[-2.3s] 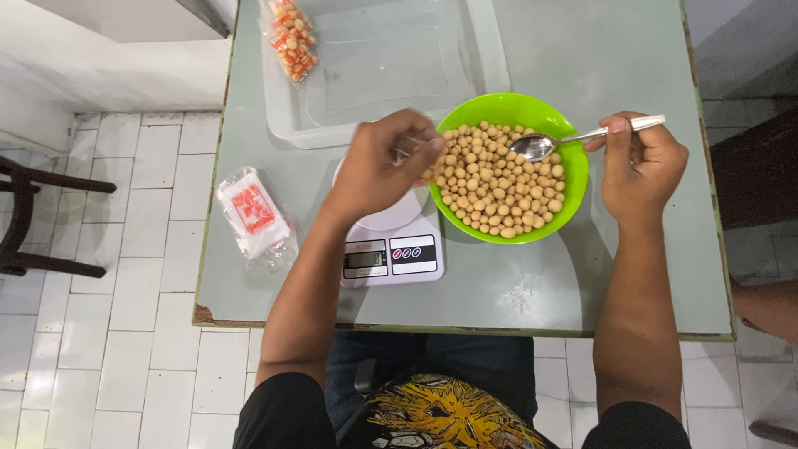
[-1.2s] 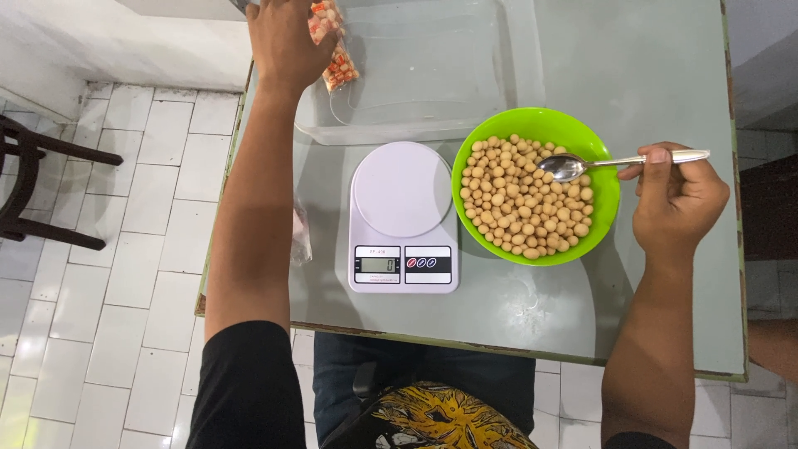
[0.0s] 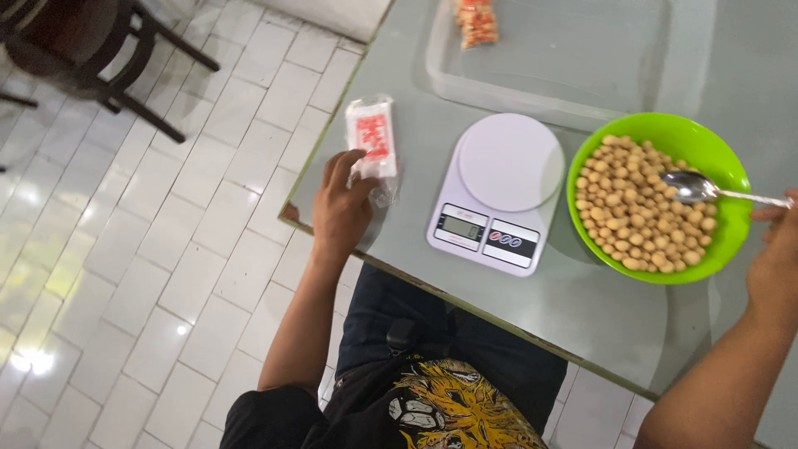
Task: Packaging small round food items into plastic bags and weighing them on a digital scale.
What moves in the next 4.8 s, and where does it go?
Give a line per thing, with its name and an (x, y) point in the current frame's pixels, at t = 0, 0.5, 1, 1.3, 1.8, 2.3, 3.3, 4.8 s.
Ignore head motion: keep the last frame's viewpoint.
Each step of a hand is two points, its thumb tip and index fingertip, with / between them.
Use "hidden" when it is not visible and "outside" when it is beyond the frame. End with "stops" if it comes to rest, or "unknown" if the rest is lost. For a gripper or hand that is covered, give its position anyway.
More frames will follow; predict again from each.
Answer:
metal spoon: (738, 196) (737, 203) (735, 209) (731, 212) (729, 212) (727, 211) outside outside
small red-printed snack bag: hidden hidden (375, 160) (373, 181) (370, 196) (558, 173) (671, 162) (629, 175)
left hand: (353, 173)/(373, 188) (360, 185)/(369, 179) (374, 192)/(375, 191) (386, 206)/(370, 206) (349, 189)/(364, 184) (580, 124)/(590, 126) (685, 133)/(706, 124) (648, 189)/(693, 160)

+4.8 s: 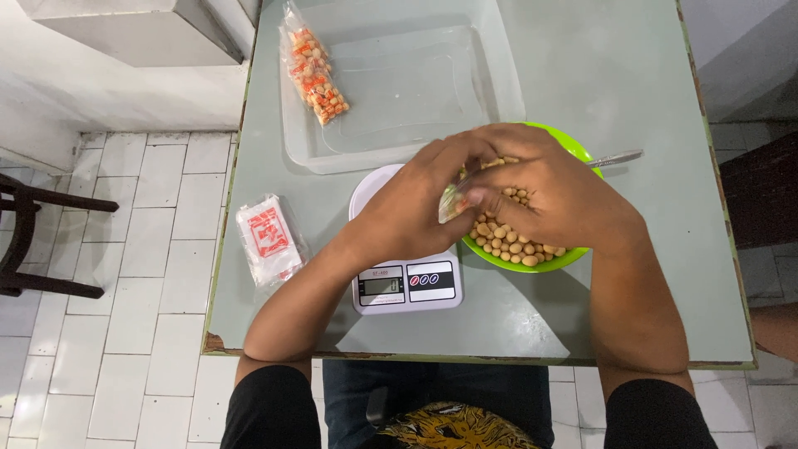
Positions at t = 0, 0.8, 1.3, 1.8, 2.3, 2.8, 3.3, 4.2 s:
metal spoon: (596, 163) (596, 163) (596, 163) (581, 166) (574, 167) (586, 155) (598, 156) (590, 164)
small red-printed snack bag: (454, 202) (480, 163) (457, 185) (461, 184) (465, 178) (470, 182) (474, 182) (478, 189)
left hand: (474, 206)/(490, 172) (455, 140)/(467, 145) (485, 210)/(489, 142) (471, 196)/(465, 181) (466, 192)/(451, 175) (475, 202)/(459, 184) (481, 206)/(460, 183) (493, 208)/(471, 188)
right hand: (469, 191)/(457, 196) (484, 203)/(472, 166) (490, 186)/(473, 179) (525, 186)/(506, 155) (607, 154)/(603, 160) (613, 139)/(602, 149) (623, 136)/(609, 149) (609, 170)/(598, 167)

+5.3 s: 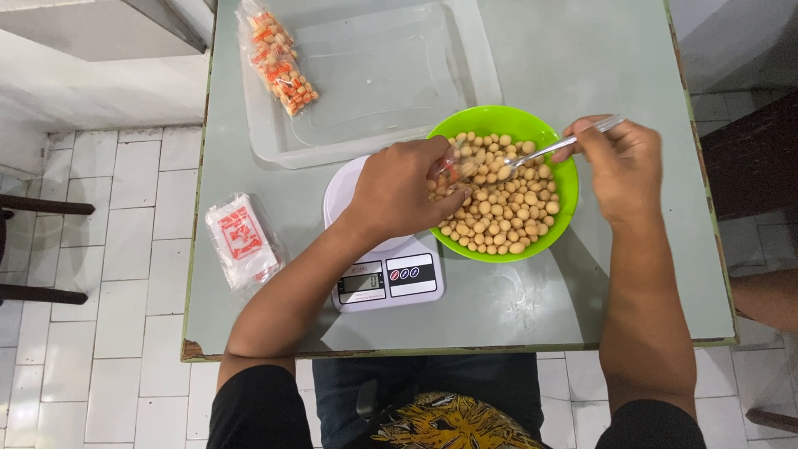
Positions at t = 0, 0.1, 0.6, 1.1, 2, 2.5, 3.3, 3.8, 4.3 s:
metal spoon: (555, 146) (567, 144) (587, 122) (554, 138) (536, 139) (595, 117) (586, 120) (534, 160) (534, 160)
green bowl of round snacks: (501, 183) (501, 183) (501, 183) (501, 183) (501, 183) (501, 183) (501, 183) (498, 183) (539, 168)
small red-printed snack bag: (451, 168) (451, 171) (454, 176) (452, 176) (441, 167) (446, 170) (437, 180) (394, 188) (390, 192)
left hand: (466, 194)/(440, 174) (463, 196)/(437, 176) (466, 201)/(445, 176) (466, 194)/(446, 170) (452, 188)/(441, 158) (462, 195)/(448, 171) (476, 198)/(456, 169) (404, 211)/(428, 156) (409, 226)/(424, 168)
right hand: (579, 127)/(566, 135) (597, 118)/(586, 128) (635, 81)/(615, 108) (589, 136)/(573, 132) (561, 117)/(549, 126) (643, 79)/(624, 104) (629, 92)/(614, 102) (549, 148)/(547, 156) (597, 138)/(605, 154)

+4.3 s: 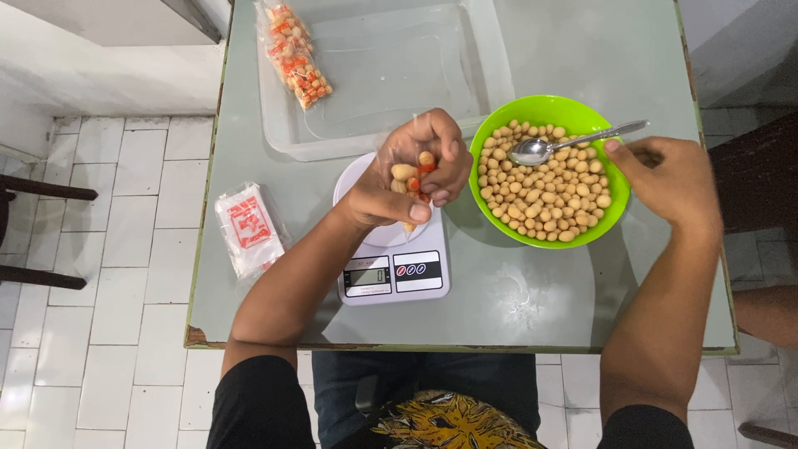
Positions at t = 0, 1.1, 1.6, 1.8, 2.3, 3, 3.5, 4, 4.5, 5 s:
small red-printed snack bag: (413, 182) (372, 223) (362, 208) stops
left hand: (428, 217)/(446, 161) (339, 248)/(403, 175) (376, 220)/(372, 167) (365, 215)/(358, 168) (351, 188)/(341, 159) (350, 184)/(341, 159) (348, 183)/(339, 158) (347, 182)/(338, 157) (365, 226)/(363, 176) (366, 230)/(369, 179)
right hand: (608, 143)/(615, 160) (395, 198)/(402, 194) (381, 187)/(371, 183) (392, 178)/(382, 175) (403, 173)/(395, 161) (410, 163)/(402, 162) (413, 160)/(402, 156) (415, 159)/(400, 152) (410, 174)/(393, 155) (404, 177)/(383, 154)

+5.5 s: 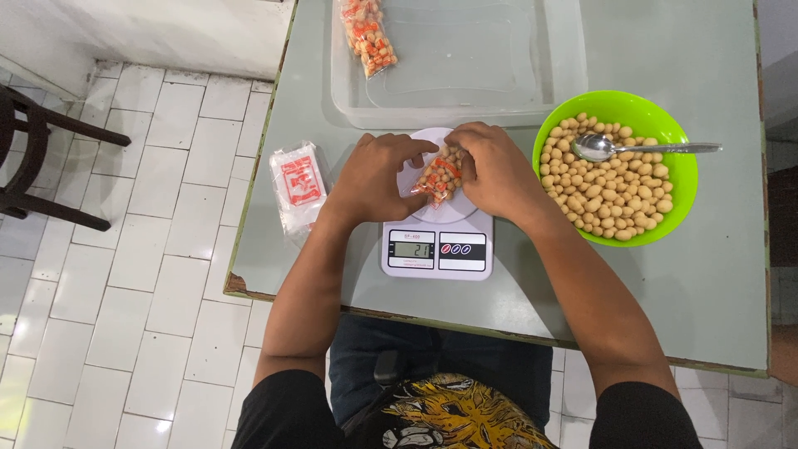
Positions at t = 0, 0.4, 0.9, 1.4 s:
small red-printed snack bag: (440, 175) (439, 179) (441, 162) (438, 152)
left hand: (423, 199)/(436, 148) (422, 201)/(437, 147) (438, 188)/(443, 142) (447, 174)/(447, 133)
right hand: (466, 153)/(448, 143) (460, 153)/(449, 140) (462, 137)/(441, 138) (465, 137)/(467, 125)

